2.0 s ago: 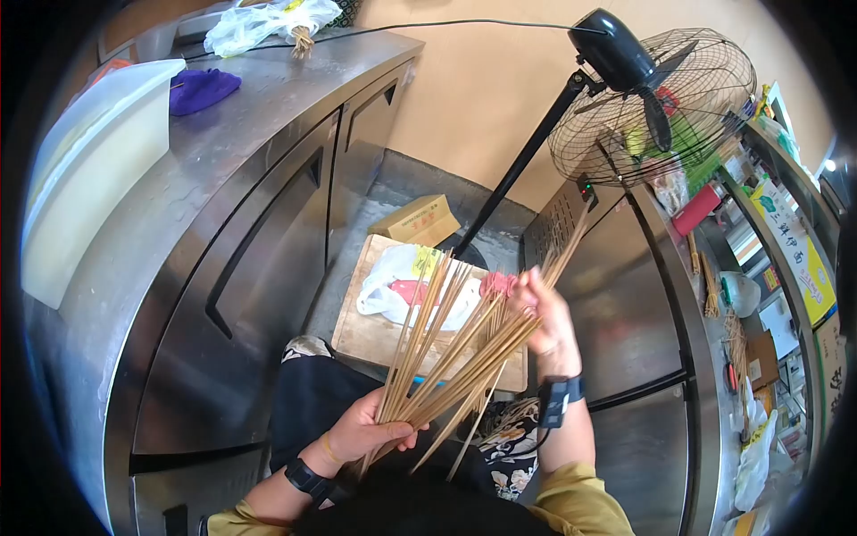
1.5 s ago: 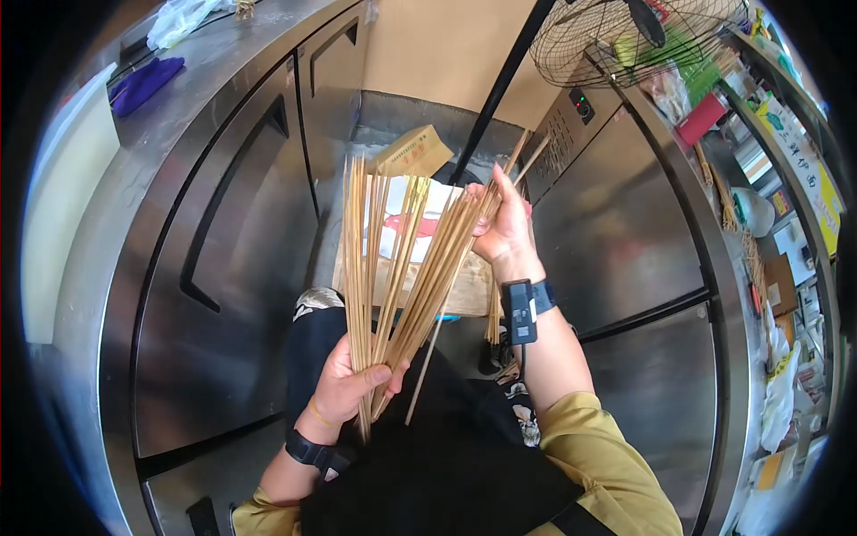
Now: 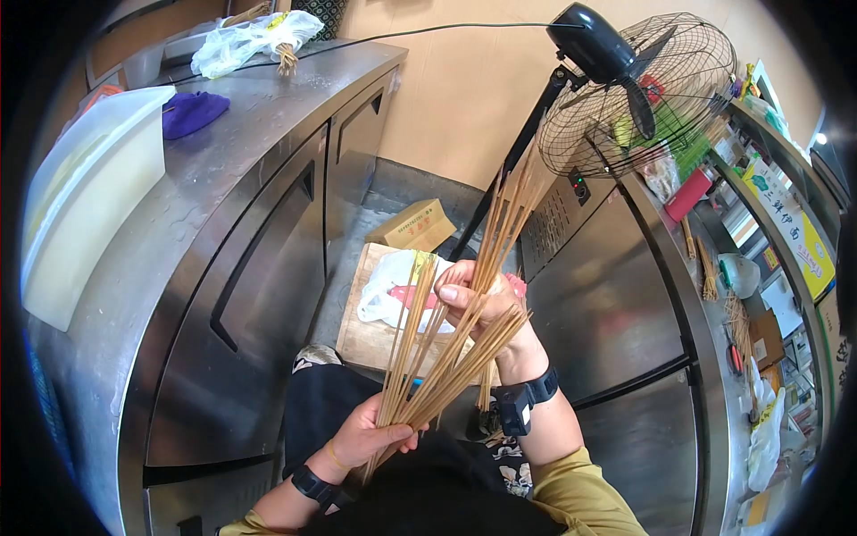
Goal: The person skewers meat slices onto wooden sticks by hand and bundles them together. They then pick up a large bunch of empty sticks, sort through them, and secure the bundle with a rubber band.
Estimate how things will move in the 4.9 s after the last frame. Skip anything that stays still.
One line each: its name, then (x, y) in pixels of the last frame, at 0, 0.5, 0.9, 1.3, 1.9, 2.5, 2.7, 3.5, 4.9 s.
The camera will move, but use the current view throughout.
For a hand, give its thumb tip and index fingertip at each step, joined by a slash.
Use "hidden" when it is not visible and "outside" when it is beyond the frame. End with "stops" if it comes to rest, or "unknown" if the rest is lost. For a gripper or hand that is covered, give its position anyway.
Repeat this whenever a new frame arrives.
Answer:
large bundle of wooden skewers: (422, 373) (424, 375) (429, 375) (434, 377) (435, 375) (421, 366) (414, 369) (415, 371) (383, 349)
handful of loose wooden skewers: (489, 268) (505, 269) (512, 253) (559, 240) (580, 234) (603, 231) (635, 228) (488, 244) (629, 261)
left hand: (409, 429)/(417, 404) (414, 433)/(421, 408) (419, 433)/(422, 412) (420, 433)/(425, 410) (418, 431)/(425, 409) (411, 423)/(415, 404) (406, 419)/(405, 404) (405, 435)/(407, 421) (378, 393)/(383, 376)
right hand: (444, 288)/(443, 284) (466, 271)/(468, 266) (471, 278)/(472, 269) (531, 227)/(534, 221) (600, 172)/(590, 168) (653, 153)/(650, 153) (730, 174)/(725, 177) (441, 279)/(443, 278) (686, 217)/(676, 219)

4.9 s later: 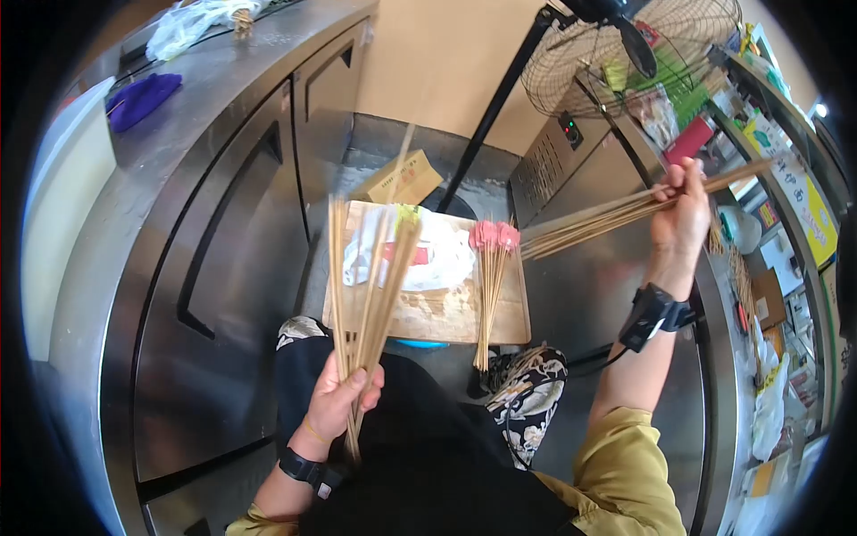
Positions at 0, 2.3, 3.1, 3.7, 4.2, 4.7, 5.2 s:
large bundle of wooden skewers: (364, 319) (513, 301) (511, 374) (383, 291) (432, 335) (467, 338) (469, 328)
handful of loose wooden skewers: (636, 208) (754, 278) hidden hidden hidden hidden hidden
left hand: (363, 370)/(367, 348) (510, 349)/(504, 337) (498, 421)/(502, 399) (392, 323)/(402, 310) (434, 366)/(434, 355) (457, 369)/(457, 374) (455, 365)/(456, 370)
right hand: (698, 162)/(687, 164) (772, 261)/(773, 268) (656, 279)/(605, 250) (380, 394)/(368, 366) (468, 296)/(465, 247) (501, 281)/(492, 263) (515, 281)/(509, 267)

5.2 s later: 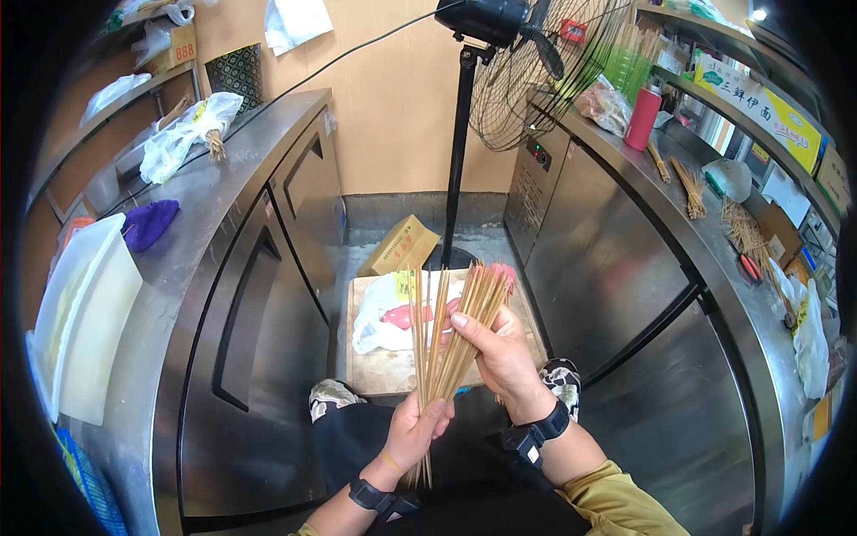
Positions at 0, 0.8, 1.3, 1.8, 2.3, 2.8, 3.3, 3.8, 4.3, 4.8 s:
large bundle of wooden skewers: (439, 364) (441, 368) (440, 367) (449, 376) (419, 374) (447, 375) (454, 377) (446, 374) (383, 359) (363, 352)
few loose wooden skewers: hidden hidden hidden (561, 277) (567, 281) (478, 329) (476, 329) (472, 305) (561, 245) (516, 297)
left hand: (440, 398)/(447, 404) (437, 396)/(446, 393) (441, 397)/(448, 381) (445, 409)/(455, 388) (417, 412)/(433, 400) (439, 416)/(458, 403) (444, 415)/(458, 414) (437, 409)/(461, 397) (394, 393)/(404, 374) (383, 386)/(392, 385)
right hand: (459, 316)/(455, 305) (463, 317)/(461, 299) (473, 306)/(473, 293) (659, 161)/(651, 157) (664, 237)/(665, 247) (460, 305)/(454, 303) (448, 308)/(438, 304) (470, 270)/(467, 270) (674, 165)/(660, 158) (563, 222)/(557, 239)

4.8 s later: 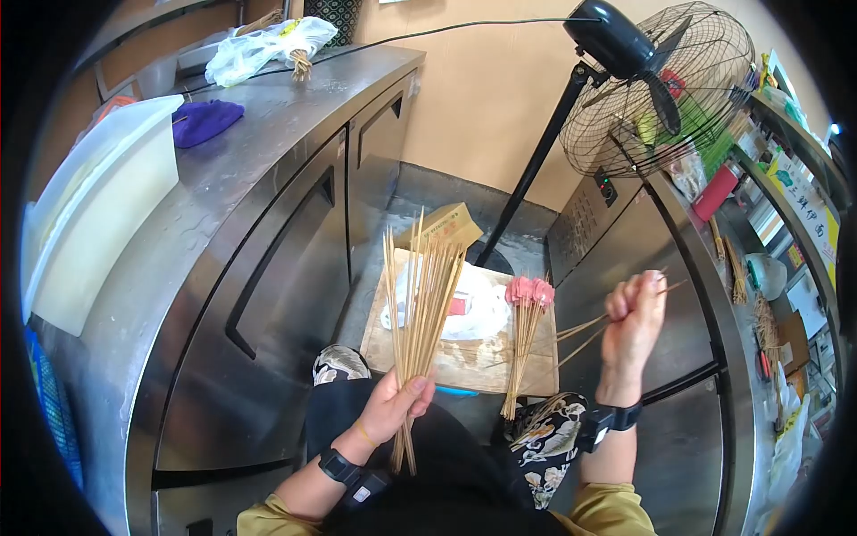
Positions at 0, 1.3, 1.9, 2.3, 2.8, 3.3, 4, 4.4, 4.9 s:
large bundle of wooden skewers: (412, 335) (454, 355) (452, 355) (451, 354) (429, 349) (421, 345) (449, 356) (458, 355) (463, 359)
few loose wooden skewers: (589, 328) (523, 313) (527, 317) (539, 300) (646, 296) (630, 338) (543, 321) (547, 321) (550, 330)
left hand: (425, 378)/(431, 378) (456, 386)/(467, 382) (452, 383)/(466, 376) (459, 391)/(469, 382) (438, 379)/(442, 380) (435, 381)/(432, 374) (449, 393)/(452, 389) (454, 395)/(458, 391) (461, 398)/(463, 395)
right hand: (656, 273)/(645, 287) (483, 305)/(480, 293) (492, 308)/(491, 292) (515, 280)/(520, 283) (733, 279)/(720, 277) (689, 289)/(686, 282) (511, 306)/(519, 305) (519, 307)/(525, 308) (528, 310)/(532, 309)

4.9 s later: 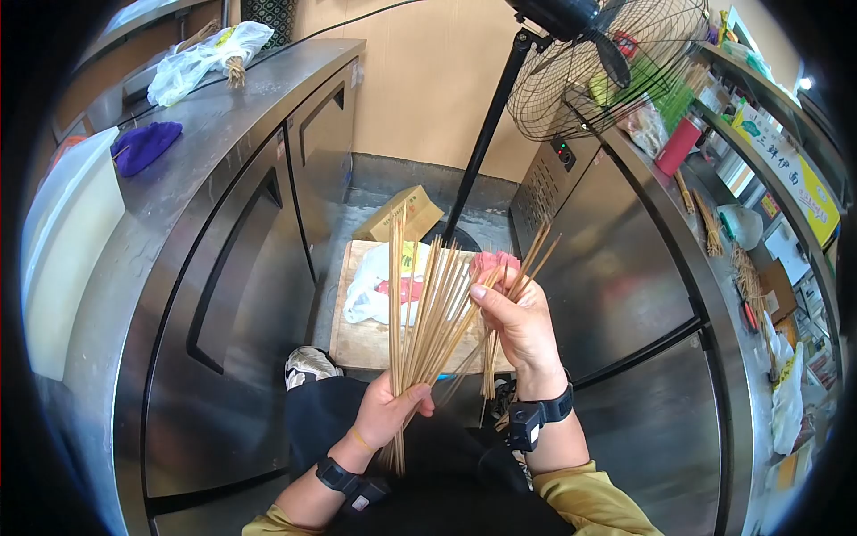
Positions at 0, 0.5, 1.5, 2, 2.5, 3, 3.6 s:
large bundle of wooden skewers: (418, 346) (417, 349) (401, 349) (410, 352) (424, 352) (439, 355) (375, 309)
few loose wooden skewers: (502, 306) (549, 264) (450, 321) (456, 322) (469, 322) (543, 256) (552, 272)
left hand: (425, 386)/(428, 382) (428, 388)/(429, 385) (414, 388)/(419, 392) (412, 386)/(426, 391) (428, 387)/(437, 395) (440, 394)/(445, 402) (404, 359)/(403, 350)
right hand: (475, 287)/(480, 285) (573, 209)/(573, 209) (410, 292)/(407, 272) (423, 290)/(419, 272) (446, 294)/(453, 274) (585, 170)/(581, 172) (603, 201)/(576, 208)

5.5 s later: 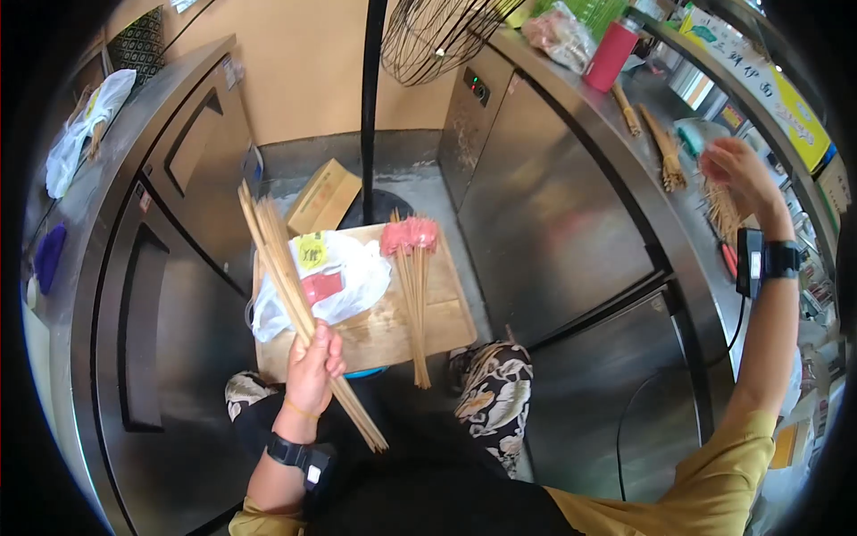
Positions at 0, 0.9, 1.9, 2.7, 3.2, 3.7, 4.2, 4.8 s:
large bundle of wooden skewers: (303, 319) (257, 303) (305, 298) (320, 307) (292, 328) (289, 360) (319, 377) (320, 381)
small banded bundle of skewers: (627, 110) (627, 110) (649, 89) (332, 315) hidden hidden hidden hidden
left hand: (321, 327)/(328, 331) (267, 309)/(280, 306) (322, 358)/(331, 375) (323, 331)/(341, 320) (305, 350)/(316, 343) (299, 352)/(313, 351) (327, 365)/(337, 370) (329, 366)/(337, 374)
right hand: (706, 147)/(708, 161) (317, 420)/(314, 407) (637, 106)/(635, 111) (381, 449)/(372, 424) (363, 456)/(355, 435) (351, 426)/(337, 411) (358, 435)/(359, 430) (368, 444)/(370, 441)

